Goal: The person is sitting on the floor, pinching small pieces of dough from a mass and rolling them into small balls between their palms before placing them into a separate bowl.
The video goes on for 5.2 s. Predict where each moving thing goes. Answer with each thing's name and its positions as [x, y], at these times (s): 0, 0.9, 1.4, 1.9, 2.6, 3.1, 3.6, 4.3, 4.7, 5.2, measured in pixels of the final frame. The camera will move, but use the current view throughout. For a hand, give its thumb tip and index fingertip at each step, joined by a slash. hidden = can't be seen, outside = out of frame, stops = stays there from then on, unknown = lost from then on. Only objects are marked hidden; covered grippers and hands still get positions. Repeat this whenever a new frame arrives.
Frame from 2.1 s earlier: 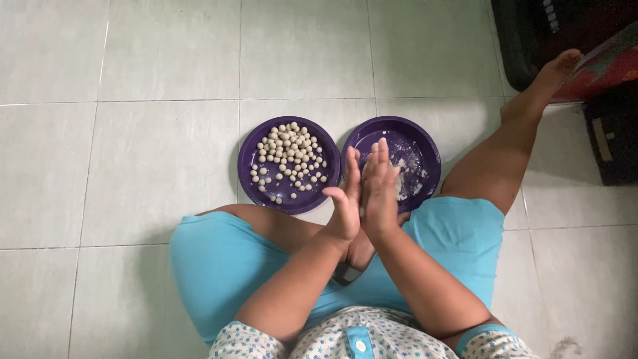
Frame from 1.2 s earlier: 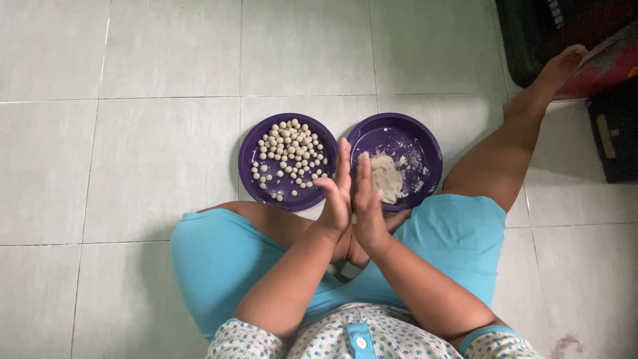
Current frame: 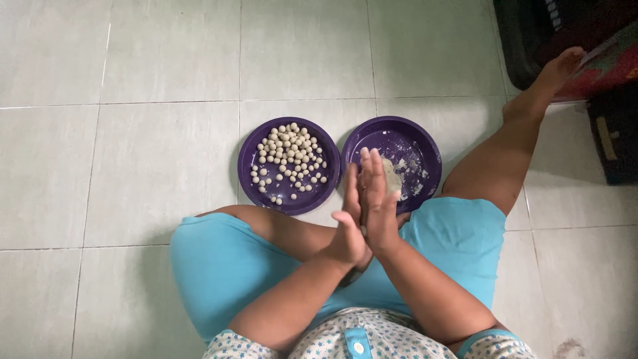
left hand: [330, 216]/[352, 163] [325, 199]/[344, 157] [323, 202]/[343, 160] [338, 200]/[341, 160] [363, 204]/[348, 172] [345, 205]/[359, 166] [337, 191]/[344, 163] [342, 199]/[358, 163] [347, 201]/[361, 165] [340, 201]/[356, 165]
right hand: [393, 186]/[378, 154] [378, 193]/[362, 162] [374, 195]/[357, 161] [374, 190]/[357, 162] [392, 182]/[374, 154] [364, 199]/[347, 174] [385, 185]/[365, 156] [381, 183]/[359, 155] [386, 182]/[365, 156] [388, 182]/[369, 157]

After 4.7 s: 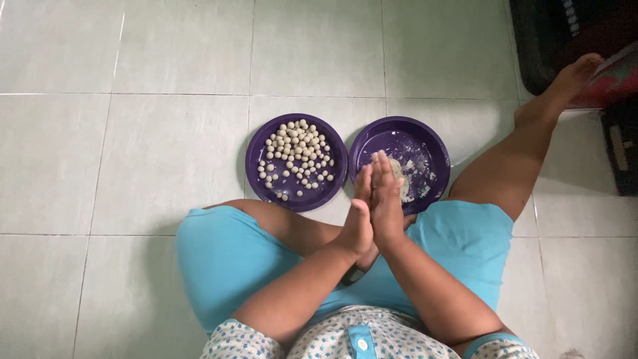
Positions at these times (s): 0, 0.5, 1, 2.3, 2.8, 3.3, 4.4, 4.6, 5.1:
left hand: [357, 199]/[371, 163] [349, 199]/[365, 163] [350, 194]/[367, 160] [338, 198]/[353, 165] [346, 193]/[356, 160] [337, 197]/[356, 161] [326, 197]/[349, 162] [338, 206]/[362, 168] [338, 211]/[365, 168]
right hand: [397, 181]/[375, 154] [398, 181]/[379, 155] [396, 182]/[381, 156] [375, 194]/[364, 169] [374, 197]/[363, 170] [384, 193]/[374, 169] [378, 198]/[371, 181] [388, 187]/[381, 172] [385, 188]/[379, 175]

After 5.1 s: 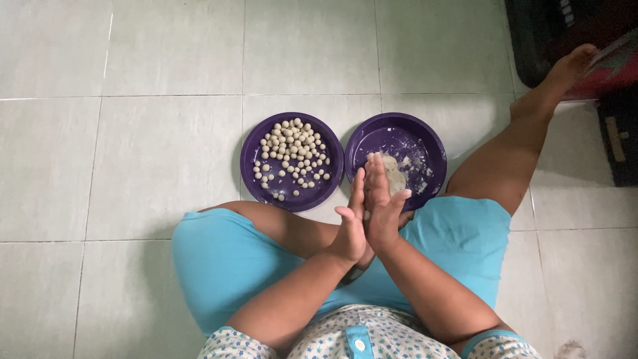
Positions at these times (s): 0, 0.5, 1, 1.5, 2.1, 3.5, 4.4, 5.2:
left hand: [334, 212]/[360, 168] [329, 211]/[358, 169] [333, 212]/[359, 170] [332, 209]/[357, 169] [331, 206]/[355, 167] [368, 192]/[362, 194] [379, 206]/[384, 190] [373, 208]/[383, 194]
right hand: [381, 187]/[376, 174] [378, 189]/[373, 178] [376, 188]/[372, 180] [372, 191]/[369, 183] [364, 196]/[364, 190] [393, 171]/[401, 172] [394, 188]/[406, 184] [397, 191]/[405, 186]

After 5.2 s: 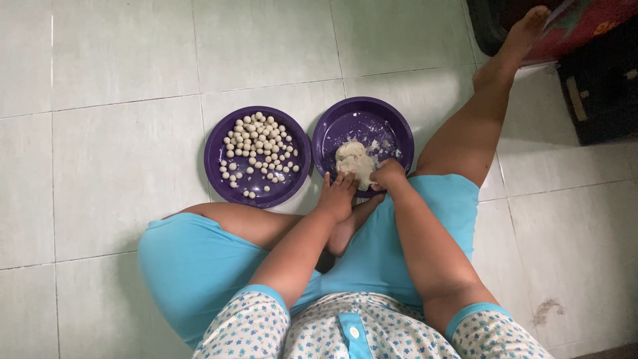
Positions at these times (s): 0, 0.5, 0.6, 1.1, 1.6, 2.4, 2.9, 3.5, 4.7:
small beige dough piece: hidden hidden hidden [367, 162] [305, 188] hidden hidden [318, 204] [329, 205]
left hand: [346, 197]/[355, 181] [346, 199]/[353, 185] [345, 198]/[355, 182] [344, 176]/[345, 162] [264, 154]/[320, 137] [308, 163]/[308, 142] [305, 163]/[306, 141] [279, 168]/[295, 140] [295, 175]/[307, 150]
right hand: [370, 177]/[378, 171] [369, 177]/[379, 178] [370, 178]/[379, 178] [368, 168]/[366, 166] [310, 192]/[310, 187] [342, 170]/[327, 134] [346, 174]/[334, 135] [348, 183]/[328, 143] [358, 164]/[340, 128]

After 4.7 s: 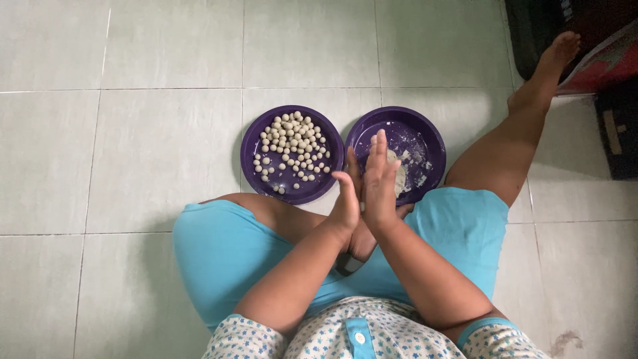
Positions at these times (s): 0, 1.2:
right hand: [399, 168]/[381, 132] [380, 159]/[377, 136]

